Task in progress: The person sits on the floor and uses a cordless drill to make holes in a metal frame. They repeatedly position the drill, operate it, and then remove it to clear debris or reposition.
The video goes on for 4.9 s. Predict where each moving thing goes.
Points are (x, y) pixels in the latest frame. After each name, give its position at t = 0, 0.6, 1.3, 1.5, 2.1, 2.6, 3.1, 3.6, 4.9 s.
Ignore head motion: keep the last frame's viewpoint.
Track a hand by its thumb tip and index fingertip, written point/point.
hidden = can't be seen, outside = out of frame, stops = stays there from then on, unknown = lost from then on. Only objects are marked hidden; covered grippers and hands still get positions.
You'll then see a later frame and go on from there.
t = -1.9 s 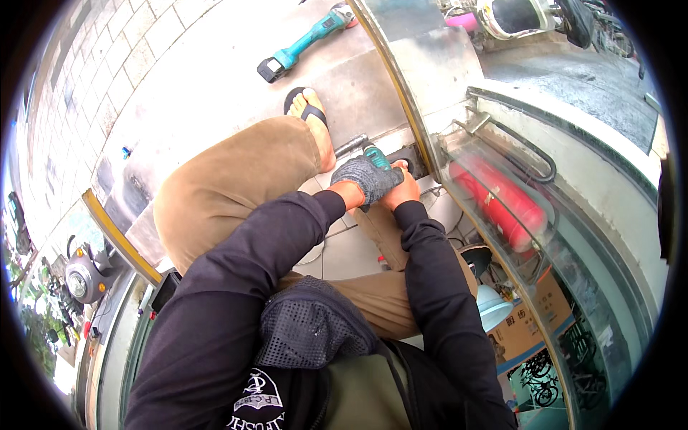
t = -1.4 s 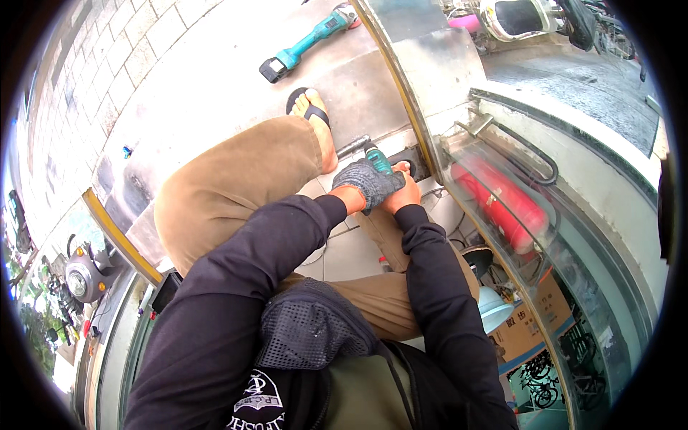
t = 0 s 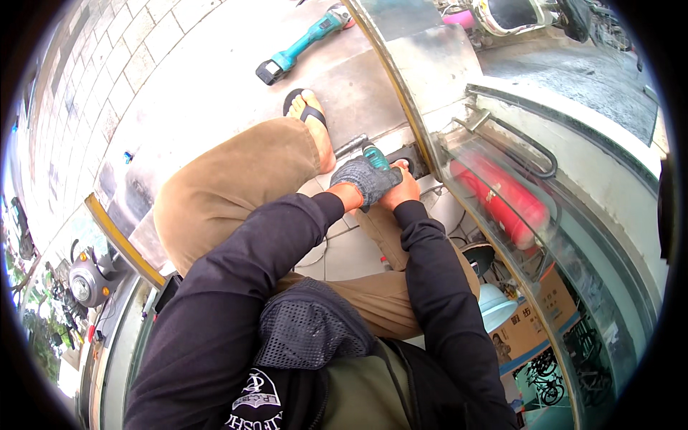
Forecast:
left hand: (398, 172)/(376, 181) (394, 173)/(378, 182) (398, 169)/(380, 178) (395, 171)/(379, 178) (387, 182)/(378, 177) (401, 175)/(378, 184) (402, 169)/(378, 177) (403, 169)/(378, 182) (407, 173)/(382, 181)

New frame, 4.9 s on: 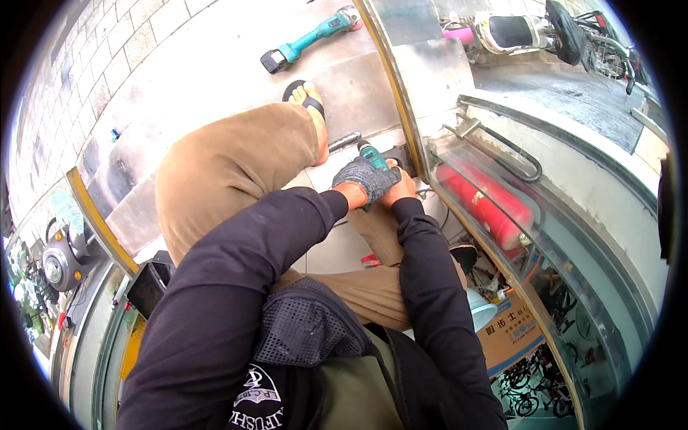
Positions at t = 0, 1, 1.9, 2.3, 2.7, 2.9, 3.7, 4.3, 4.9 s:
left hand: (400, 168)/(373, 176) (398, 169)/(369, 168) (396, 166)/(371, 178) (396, 167)/(372, 180) (396, 166)/(372, 177) (397, 166)/(371, 177) (395, 168)/(366, 166) (402, 169)/(377, 179) (344, 168)/(334, 161)

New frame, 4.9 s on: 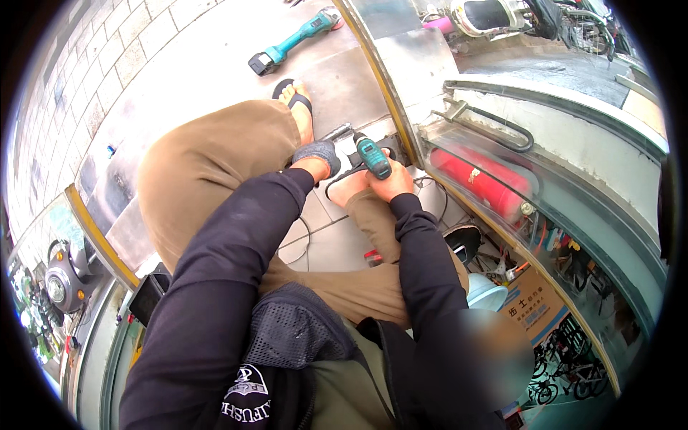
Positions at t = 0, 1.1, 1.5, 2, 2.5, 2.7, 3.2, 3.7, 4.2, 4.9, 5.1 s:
teal cordless drill: (372, 156) (418, 171) (419, 181) (428, 197) (388, 189) (375, 181) (382, 193) (376, 195) (371, 172) (366, 170) (365, 173)
short metal frame bar: (337, 133) (329, 138) (333, 151) (330, 153) (344, 153) (341, 150) (346, 155) (351, 156) (346, 149) stops
left hand: (337, 161)/(326, 155) (321, 145)/(316, 134) (321, 152)/(322, 142) (338, 166)/(335, 160) (347, 155)/(345, 155) (341, 153)/(331, 149) (333, 136)/(329, 138) (342, 143)/(339, 143) (329, 165)/(324, 168) (351, 229)/(349, 222) (351, 238)/(347, 228)
right hand: (372, 171)/(381, 165) (398, 185)/(400, 172) (397, 195)/(400, 182) (403, 207)/(408, 193) (376, 206)/(387, 202) (370, 198)/(380, 193) (375, 209)/(385, 201) (367, 211)/(378, 204) (366, 188)/(374, 185) stops

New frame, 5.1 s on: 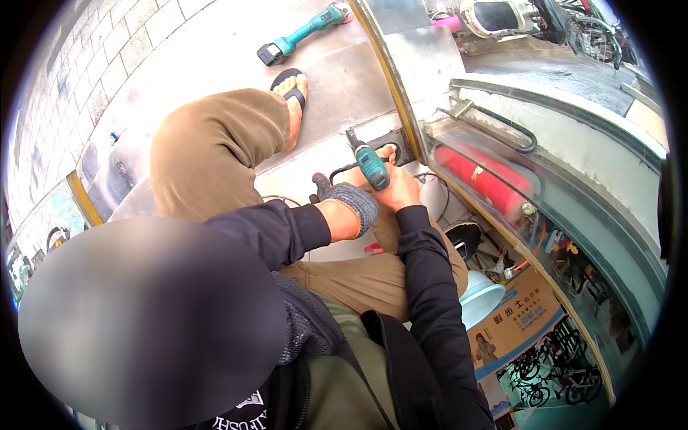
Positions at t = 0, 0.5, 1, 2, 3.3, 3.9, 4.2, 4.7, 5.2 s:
left hand: (356, 229)/(352, 220) (382, 168)/(362, 161) (399, 162)/(373, 148) (400, 159)/(376, 148) stops
right hand: (375, 181)/(380, 176) (373, 173)/(379, 167) (375, 174)/(382, 167) (378, 172)/(384, 165) (380, 165)/(388, 162) (380, 169)/(388, 163) stops

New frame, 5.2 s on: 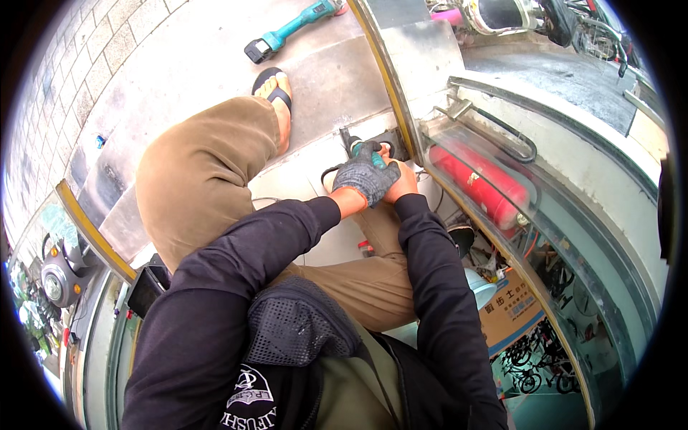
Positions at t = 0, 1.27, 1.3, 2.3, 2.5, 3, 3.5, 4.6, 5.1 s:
left hand: (398, 165)/(369, 147) (397, 165)/(377, 147) (397, 166)/(376, 147) (399, 168)/(374, 146) (398, 167)/(372, 147) (396, 166)/(374, 151) (398, 164)/(383, 150) (394, 164)/(378, 152) (394, 167)/(378, 149)

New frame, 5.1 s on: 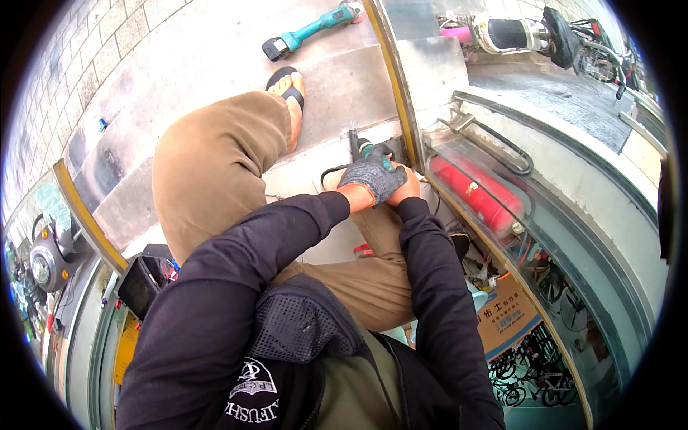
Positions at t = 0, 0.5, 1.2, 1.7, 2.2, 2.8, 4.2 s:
teal cordless drill: (376, 159) (374, 158) (373, 156) (373, 158) (374, 157) (374, 155) (441, 188)
left hand: (398, 172)/(382, 154) (397, 169)/(382, 154) (395, 168)/(383, 157) (397, 169)/(383, 155) (397, 168)/(382, 156) (398, 167)/(386, 158) (361, 146)/(340, 148)
right hand: (375, 175)/(383, 169) (375, 173)/(382, 169) (375, 175)/(381, 167) (375, 174)/(383, 168) (375, 172)/(382, 166) (375, 174)/(382, 164) (430, 202)/(439, 194)

